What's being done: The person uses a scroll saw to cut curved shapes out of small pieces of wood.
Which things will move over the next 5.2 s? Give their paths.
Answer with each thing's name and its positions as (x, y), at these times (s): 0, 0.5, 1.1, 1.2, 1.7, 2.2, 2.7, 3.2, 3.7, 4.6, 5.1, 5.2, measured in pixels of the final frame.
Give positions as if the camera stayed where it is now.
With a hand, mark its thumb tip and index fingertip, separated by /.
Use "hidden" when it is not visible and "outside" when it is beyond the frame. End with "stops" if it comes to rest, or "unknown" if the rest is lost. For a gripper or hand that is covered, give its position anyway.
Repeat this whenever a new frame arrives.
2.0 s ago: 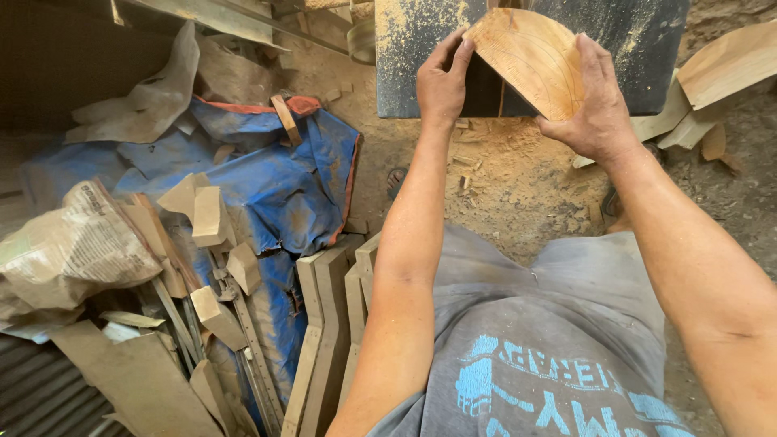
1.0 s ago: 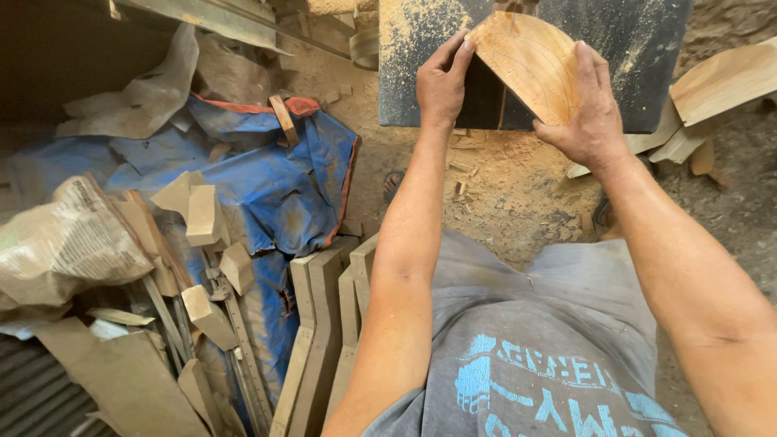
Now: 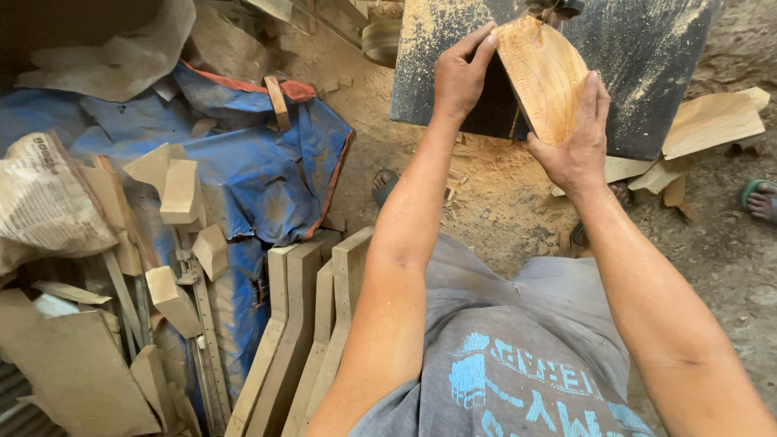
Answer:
curved wooden block: (544, 75) (547, 74) (548, 73) (548, 73) (549, 71) (548, 68) (550, 67) (550, 68) (551, 66) (508, 135) (525, 151) (531, 152)
left hand: (495, 40)/(491, 23) (497, 37)/(492, 21) (494, 44)/(488, 29) (494, 44)/(488, 29) (495, 38)/(489, 24) (495, 35)/(490, 20) (496, 31)/(491, 15) (499, 31)/(493, 17) (499, 22)/(494, 6) (489, 182)/(476, 163) (503, 188)/(494, 168) (507, 188)/(499, 168)
right hand: (532, 139)/(597, 76) (534, 136)/(601, 73) (547, 134)/(603, 58) (546, 133)/(602, 58) (545, 132)/(604, 59) (542, 130)/(603, 57) (543, 127)/(605, 57) (538, 131)/(605, 59) (537, 126)/(606, 56) (727, 301)/(706, 296) outside outside

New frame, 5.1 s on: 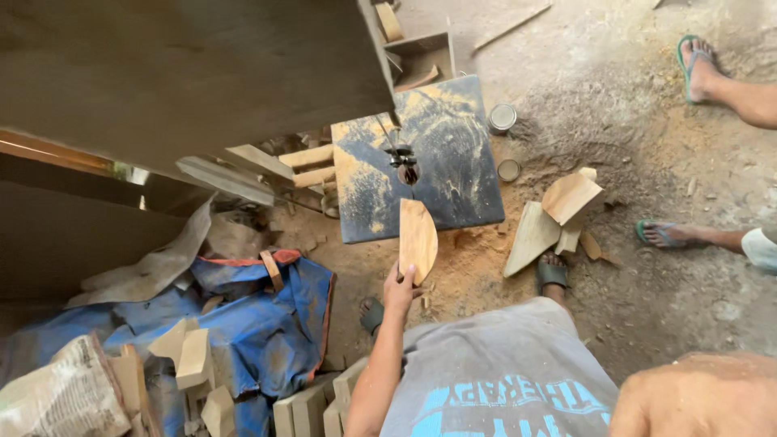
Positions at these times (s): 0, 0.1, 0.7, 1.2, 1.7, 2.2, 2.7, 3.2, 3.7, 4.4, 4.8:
curved wooden block: (416, 239) (421, 238) (424, 235) (393, 240) (387, 221) (387, 220) (389, 218) (391, 214) stops
left hand: (412, 268)/(404, 258) (414, 267)/(408, 257) (417, 266)/(406, 251) (404, 279)/(370, 257) (390, 270)/(361, 240) (388, 264)/(359, 234) (387, 265)/(362, 233) (387, 261)/(362, 228) stops
right hand: (720, 429)/(705, 419) (690, 410)/(676, 401) (621, 213)/(627, 203) (417, 242)/(418, 226) (401, 236)/(406, 213) (401, 235)/(409, 212) (403, 237)/(411, 213) (402, 232)/(412, 209) (402, 235)/(412, 212) (401, 231)/(411, 207) (401, 229)/(411, 205)

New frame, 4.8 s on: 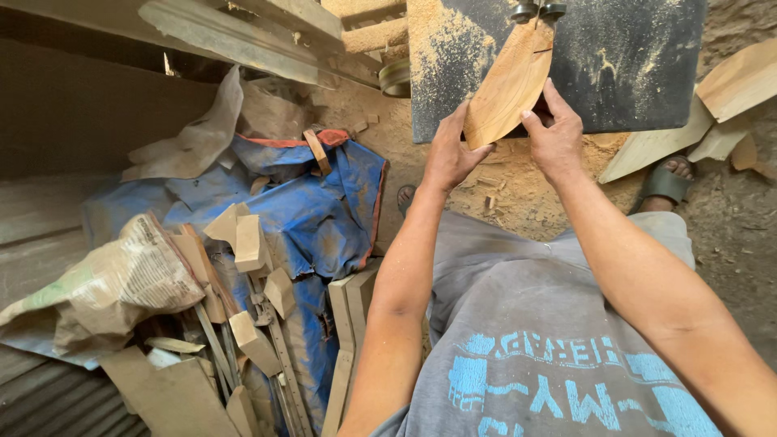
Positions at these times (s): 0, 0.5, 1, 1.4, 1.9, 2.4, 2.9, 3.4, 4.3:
curved wooden block: (510, 84) (510, 86) (512, 84) (513, 83) (514, 78) (513, 79) (509, 70) (511, 66) (508, 63)
left hand: (492, 149)/(464, 99) (493, 149)/(466, 97) (496, 143)/(468, 94) (496, 142)/(470, 93) (498, 139)/(471, 88) (499, 136)/(469, 86) (498, 131)/(468, 82) (498, 126)/(468, 79) (498, 122)/(464, 74)
right hand: (523, 114)/(544, 76) (523, 114)/(545, 77) (525, 109)/(549, 73) (529, 107)/(551, 71) (529, 101)/(552, 64) (529, 99)/(552, 60) (528, 93)/(546, 53) (530, 89)/(545, 48) (528, 87)/(542, 43)

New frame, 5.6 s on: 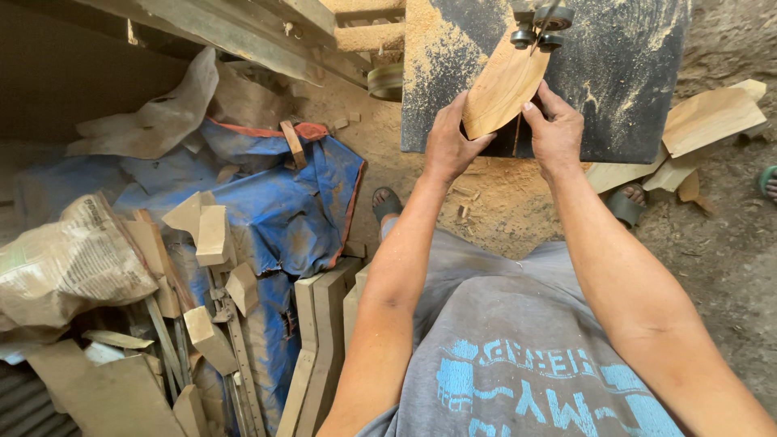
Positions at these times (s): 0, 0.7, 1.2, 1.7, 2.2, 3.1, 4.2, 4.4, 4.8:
curved wooden block: (505, 84) (507, 79) (504, 71) (498, 69) (501, 67) (500, 66) (514, 68) stops
left hand: (493, 137)/(464, 90) (496, 133)/(465, 86) (496, 130)/(464, 85) (495, 129)/(462, 83) (497, 125)/(462, 81) (500, 125)/(462, 81) (484, 113)/(478, 77) stops
right hand: (526, 105)/(538, 78) (527, 98)/(538, 70) (526, 97)/(535, 68) (522, 92)/(531, 64) (525, 88)/(533, 60) (526, 85)/(534, 58) (515, 123)/(542, 80) (517, 120)/(544, 75) (519, 117)/(544, 71)

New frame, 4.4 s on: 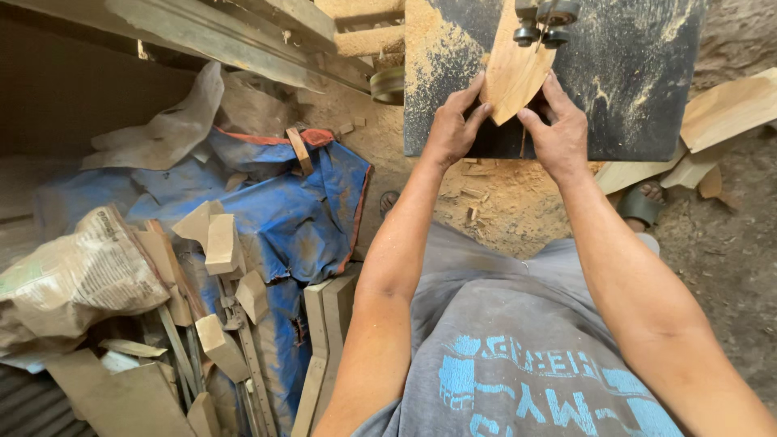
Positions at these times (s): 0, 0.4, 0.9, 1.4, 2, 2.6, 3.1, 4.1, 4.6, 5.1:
curved wooden block: (516, 63) (517, 66) (513, 62) (508, 55) (508, 41) (506, 42) (503, 46) (498, 43) stops
left hand: (490, 109)/(482, 73) (493, 108)/(484, 72) (492, 102)/(481, 67) (490, 96)/(478, 63) (487, 96)/(479, 65) (486, 94)/(478, 65) (488, 92)/(479, 63) stops
right hand: (521, 115)/(547, 71) (524, 112)/(547, 66) (521, 105)/(539, 56) (519, 98)/(535, 49) (524, 92)/(537, 43) (527, 87)/(536, 42) (524, 83)/(529, 41) (529, 78)/(528, 41) (531, 72)/(529, 37) (530, 69)/(525, 38)

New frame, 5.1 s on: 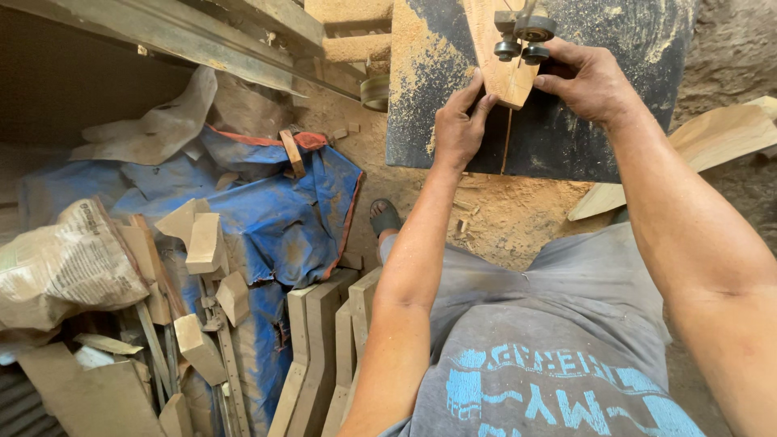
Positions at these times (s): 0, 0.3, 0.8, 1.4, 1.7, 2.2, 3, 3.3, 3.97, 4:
curved wooden block: (503, 52) (503, 53) (505, 42) (504, 40) (507, 37) (508, 25) (507, 23) (509, 23) stops
left hand: (495, 97)/(483, 69) (495, 96)/(482, 67) (498, 93)/(484, 67) (499, 91)/(486, 66) (499, 91)/(481, 54) (502, 91)/(487, 53) (504, 87)/(492, 44) (506, 84)/(494, 42) stops
right hand: (535, 81)/(531, 50) (536, 78)/(533, 48) (541, 72)/(534, 42) (542, 69)/(535, 37) (541, 79)/(538, 38) (536, 102)/(539, 55) (538, 93)/(539, 50) stops

